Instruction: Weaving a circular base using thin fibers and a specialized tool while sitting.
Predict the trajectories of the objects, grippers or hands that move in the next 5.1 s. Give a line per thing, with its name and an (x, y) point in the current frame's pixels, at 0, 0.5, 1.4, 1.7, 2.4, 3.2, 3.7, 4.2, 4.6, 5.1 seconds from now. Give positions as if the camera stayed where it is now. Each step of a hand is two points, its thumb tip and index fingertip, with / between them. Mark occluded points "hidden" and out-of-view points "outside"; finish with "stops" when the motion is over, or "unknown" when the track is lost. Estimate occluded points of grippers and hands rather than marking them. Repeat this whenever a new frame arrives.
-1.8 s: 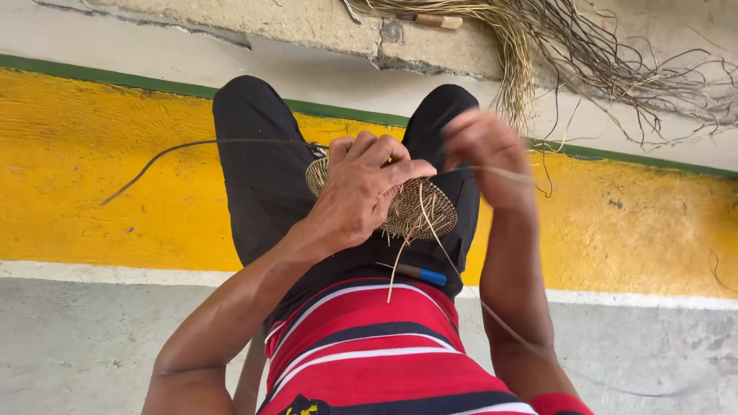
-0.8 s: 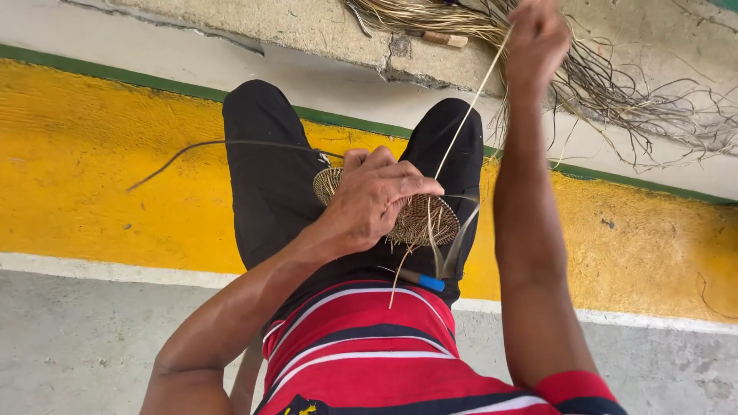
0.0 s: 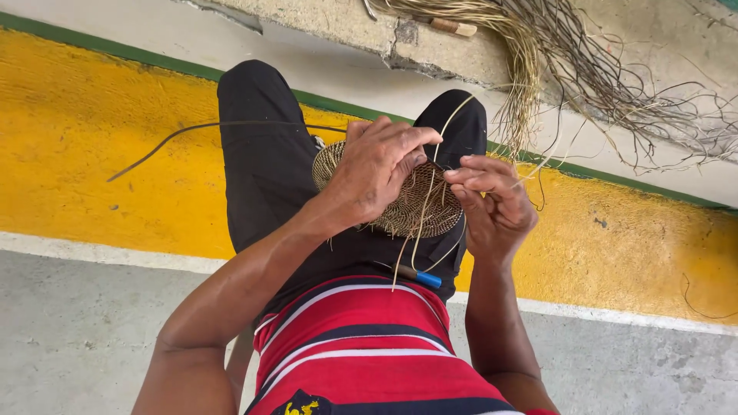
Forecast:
long pale weaving fiber: (470, 99) (482, 96) (458, 95) (475, 107) (514, 176) (514, 229) (480, 113) (482, 117) (489, 119) (481, 185)
left hand: (423, 160)/(439, 138) (419, 160)/(435, 139) (420, 178)/(425, 175) (415, 182)/(422, 177) (415, 186)/(441, 179) (411, 211)/(440, 201) (421, 183)/(448, 165) (419, 179)/(419, 168) (421, 179)/(418, 169) (418, 192)/(423, 185)
right hand: (454, 184)/(467, 181) (444, 180)/(457, 180) (480, 72)/(461, 88) (439, 131)/(438, 157) (498, 153)/(480, 134) (441, 161)/(429, 168) (659, 62)/(644, 63) (459, 208)/(474, 205) (442, 202)/(455, 204) (469, 155)/(453, 153)

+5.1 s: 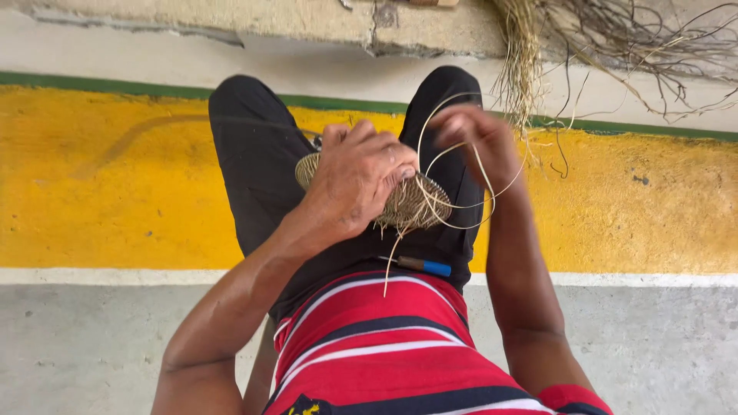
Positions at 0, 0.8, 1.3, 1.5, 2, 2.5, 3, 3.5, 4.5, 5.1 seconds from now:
long pale weaving fiber: (479, 156) (575, 267) (543, 125) (501, 208) (474, 163) (479, 133) (485, 96) (486, 96) (478, 100) (449, 161)
left hand: (409, 174)/(414, 166) (419, 181)/(421, 171) (395, 187)/(428, 170) (399, 183)/(437, 168) (401, 183)/(433, 166) (398, 182)/(430, 170) (404, 167)/(431, 141) (404, 166)/(428, 130) (407, 171)/(403, 162) (414, 193)/(415, 184)
right hand: (460, 127)/(446, 127) (450, 104)/(438, 111) (521, 128)/(492, 115) (426, 165)/(413, 164) (437, 116)/(421, 122) unknown

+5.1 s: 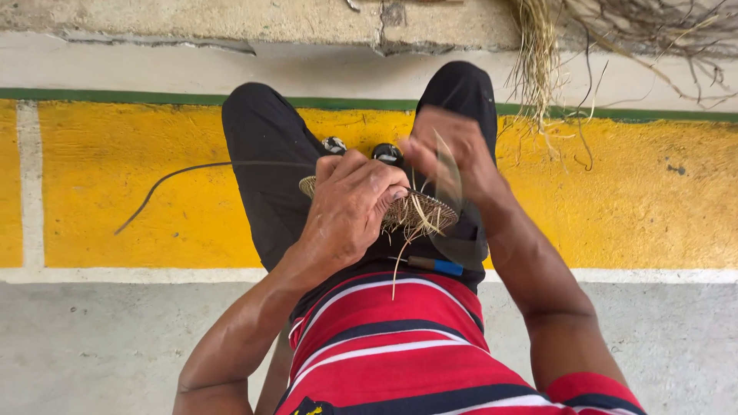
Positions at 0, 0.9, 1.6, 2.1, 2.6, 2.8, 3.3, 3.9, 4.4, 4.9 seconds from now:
round woven fiber base: (379, 203) (382, 204) (379, 211) (379, 206) (378, 192) (373, 189) (375, 192) (375, 210) (381, 206) (386, 208)
long pale weaving fiber: (447, 164) (459, 106) (639, 230) (588, 234) (483, 113) (435, 58) (464, 78) (505, 192) (435, 176) (432, 154)
left hand: (407, 199)/(407, 191) (408, 190)/(411, 181) (396, 210)/(426, 187) (403, 204)/(425, 183) (406, 162)/(427, 145) (400, 163)/(422, 143) (399, 155)/(419, 126) (402, 199)/(401, 190) (402, 188)/(402, 178) (404, 186)/(407, 177)
right hand: (415, 129)/(433, 143) (435, 43)/(440, 69) (416, 185)/(417, 184) (419, 124)/(430, 144) unknown

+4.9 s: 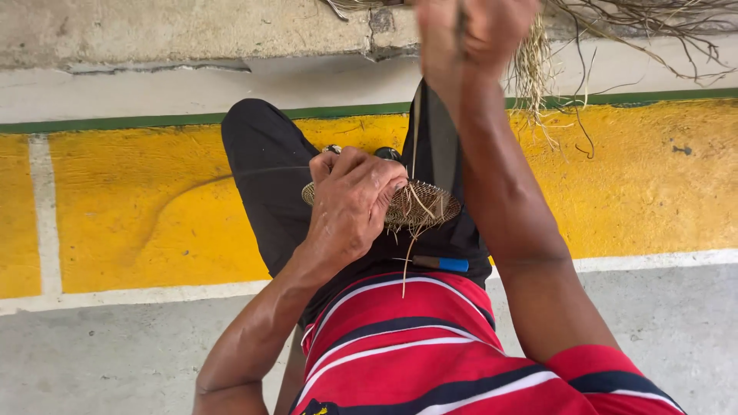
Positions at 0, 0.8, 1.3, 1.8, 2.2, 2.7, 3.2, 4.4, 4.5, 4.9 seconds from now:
long pale weaving fiber: (425, 145) (419, 114) (419, 109) (424, 95) (429, 82) (454, 83) (448, 143) (526, 233) (499, 201) (421, 103)
left hand: (399, 178)/(401, 169) (394, 196)/(425, 172) (396, 195)/(420, 176) (397, 180)/(422, 160) (399, 169)/(417, 141) (400, 161)/(406, 133) (400, 191)/(398, 181) (390, 188)/(414, 168) (390, 191)/(416, 174) (393, 197)/(417, 180)

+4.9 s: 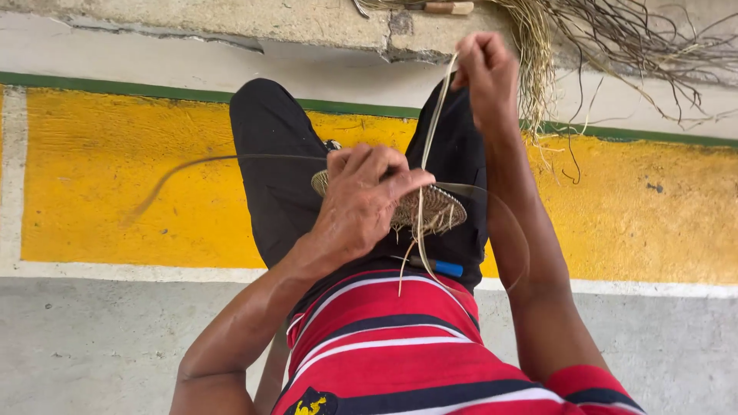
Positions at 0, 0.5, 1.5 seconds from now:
round woven fiber base: (389, 201) (390, 202) (395, 217)
long pale weaving fiber: (438, 110) (439, 98) (374, 127)
left hand: (407, 195)/(434, 182) (408, 203)/(429, 190) (413, 227)/(417, 206)
right hand: (453, 62)/(445, 71) (463, 48)/(451, 63) (451, 93)/(438, 119)

